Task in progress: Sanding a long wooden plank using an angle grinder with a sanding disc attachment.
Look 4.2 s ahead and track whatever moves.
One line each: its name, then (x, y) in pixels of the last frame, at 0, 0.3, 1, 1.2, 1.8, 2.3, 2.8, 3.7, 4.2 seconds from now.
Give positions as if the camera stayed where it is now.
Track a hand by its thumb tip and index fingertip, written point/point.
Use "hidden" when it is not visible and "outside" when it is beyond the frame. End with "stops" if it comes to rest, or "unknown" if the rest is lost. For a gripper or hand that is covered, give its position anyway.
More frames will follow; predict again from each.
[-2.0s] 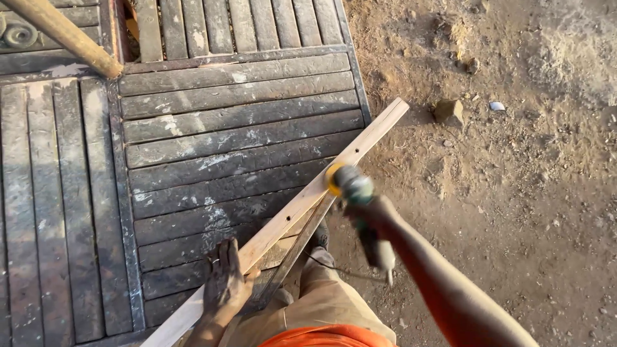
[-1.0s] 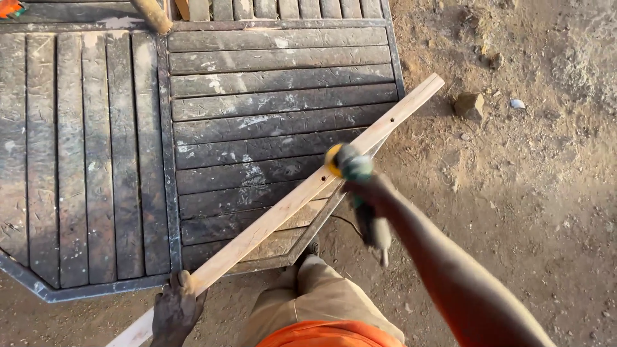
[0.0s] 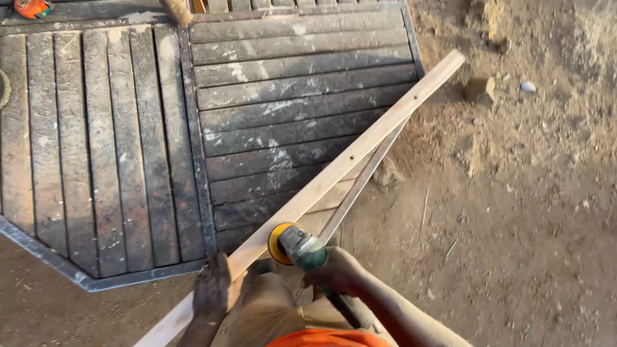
long wooden plank with drilled holes: (285, 217) (279, 224) (284, 224) (285, 223) (269, 235) (256, 249) (254, 248) (249, 253) (256, 247)
green angle grinder with yellow sanding disc: (314, 262) (347, 223) (338, 226) (324, 233) (305, 267) outside outside outside outside
left hand: (239, 278)/(219, 256) (207, 319)/(180, 291) (181, 338)/(156, 322) (182, 336)/(157, 320) outside/(128, 330) outside outside outside outside
right hand: (306, 284)/(315, 273) (328, 229)/(335, 227) (316, 231)/(322, 219) (305, 242)/(314, 237) (284, 271)/(292, 268) outside outside outside outside

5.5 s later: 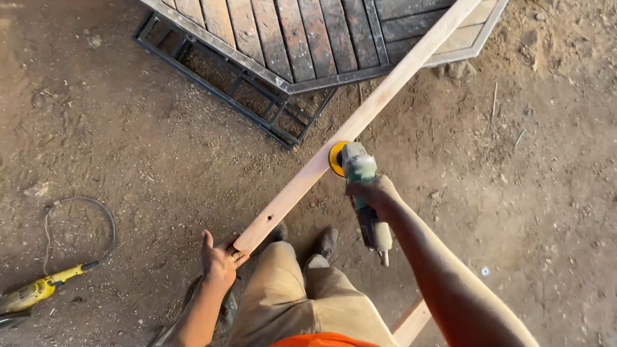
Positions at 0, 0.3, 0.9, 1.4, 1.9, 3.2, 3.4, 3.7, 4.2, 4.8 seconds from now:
long wooden plank with drilled holes: (415, 61) (411, 61) (406, 65) (398, 69) (398, 65) (408, 59) (407, 57) (414, 58) (413, 68) outside
green angle grinder with yellow sanding disc: (365, 193) (293, 272) (305, 254) (310, 240) (284, 271) (286, 249) (338, 199) (377, 185) (419, 178) (441, 174)
left hand: (203, 234)/(234, 236) (201, 228)/(240, 236) (203, 217)/(247, 234) (201, 217)/(246, 235) (198, 220)/(242, 238) (204, 220)/(243, 237) (216, 221)/(241, 230) (278, 248)/(262, 236) (300, 264)/(276, 253) (291, 179)/(270, 167)
right hand: (347, 200)/(351, 197) (279, 290)/(300, 258) (286, 267)/(303, 260) (286, 253)/(306, 248) (269, 282)/(283, 271) (273, 262)/(282, 255) (321, 201)/(322, 201) (360, 187)/(365, 184) (401, 187)/(408, 177) (422, 181)/(427, 171)

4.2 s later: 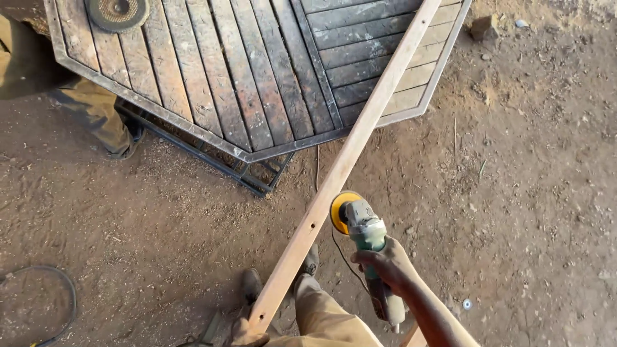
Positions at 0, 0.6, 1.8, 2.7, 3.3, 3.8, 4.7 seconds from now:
long wooden plank with drilled holes: (369, 120) (389, 70) (370, 67) (376, 71) (367, 84) (370, 77) (379, 65)
green angle grinder with yellow sanding disc: (372, 251) (392, 245) (276, 282) (298, 234) (263, 283) (332, 248) (366, 132)
left hand: (271, 327)/(247, 315) (253, 246)/(230, 237) (189, 240)/(212, 242) (205, 237)/(218, 243) (195, 234)/(209, 235) (248, 241)/(237, 209) (246, 245)/(229, 215)
right hand: (355, 261)/(362, 248) (375, 253)/(380, 241) (268, 301)/(275, 285) (289, 237)/(288, 237) (251, 296)/(250, 293) (316, 258)/(328, 249) (359, 144)/(365, 133)

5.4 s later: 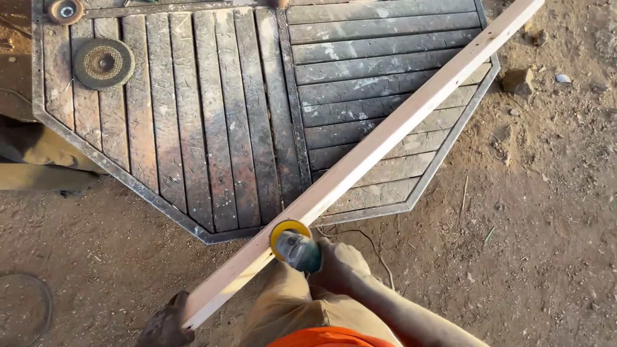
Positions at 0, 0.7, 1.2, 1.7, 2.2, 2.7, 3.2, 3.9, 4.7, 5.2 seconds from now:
long wooden plank with drilled holes: (382, 141) (369, 144) (360, 147) (363, 153) (371, 151) (376, 145) (353, 160) (362, 161) (373, 162) (352, 160)
green angle grinder with yellow sanding disc: (310, 258) (419, 170) (433, 166) (435, 160) (402, 169) (511, 67) (550, 63) (490, 93) (551, 32) (573, 38)
right hand: (314, 274)/(321, 253) (401, 179)/(418, 174) (413, 178)/(428, 174) (420, 174)/(433, 160) (394, 184)/(404, 167) (494, 76)/(510, 71) (532, 75)/(539, 75) (481, 108)/(485, 99) (538, 42)/(541, 36) (558, 45)/(563, 45)

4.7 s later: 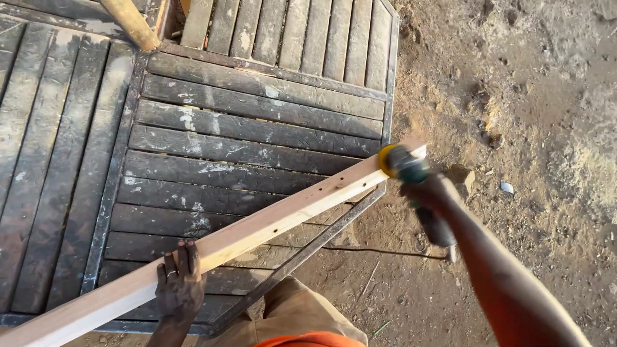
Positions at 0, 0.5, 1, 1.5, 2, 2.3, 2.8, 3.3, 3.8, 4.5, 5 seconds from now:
long wooden plank with drilled holes: (178, 271) (168, 255) (157, 249) (138, 274) (120, 273) (124, 271) (157, 255) (159, 260) (155, 256) (145, 260) (159, 256)
green angle grinder with yellow sanding disc: (417, 188) (446, 199) (393, 216) (310, 255) (182, 301) (168, 291) (347, 203) (461, 162) (374, 209) (338, 242) (445, 171)
left hand: (204, 273)/(190, 242) (199, 257)/(187, 229) (185, 250)/(171, 225) (104, 308)/(89, 284) (93, 302)/(87, 278) (88, 301)/(82, 281) (98, 295)/(89, 275) (99, 302)/(84, 281) (100, 295)/(90, 279) (98, 297)/(88, 277) (98, 302)/(89, 279)
right hand: (401, 195)/(410, 186) (429, 200)/(437, 200) (372, 221)/(382, 222) (288, 266)/(307, 262) (156, 329)/(189, 296) (151, 322)/(187, 281) (334, 217)/(340, 199) (441, 159)/(457, 159) (354, 213)/(363, 214) (318, 246)/(332, 244) (426, 173)/(437, 169)

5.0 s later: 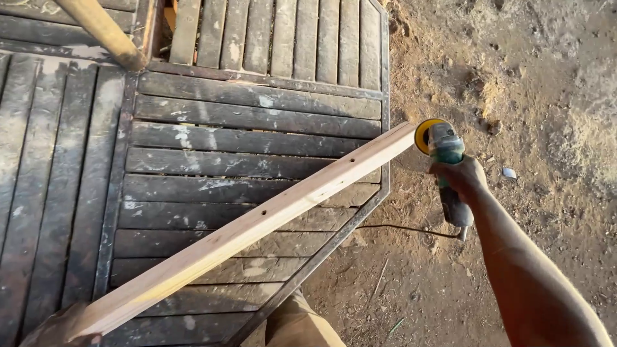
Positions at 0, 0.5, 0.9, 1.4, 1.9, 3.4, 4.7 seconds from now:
long wooden plank with drilled holes: (164, 279) (165, 277) (166, 274) (157, 279) (140, 290) (166, 290) (81, 328)
green angle grinder with yellow sanding disc: (448, 169) (424, 171) (271, 255) (310, 242) (198, 309) outside outside
left hand: (105, 333)/(94, 309) (106, 332)/(90, 311) (107, 326)/(96, 306) (102, 333)/(90, 318) (114, 325)/(107, 291) outside outside
right hand: (429, 172)/(439, 167) (404, 183)/(417, 173) (276, 273)/(286, 255) (297, 262)/(308, 242) (187, 335)/(210, 301) outside outside

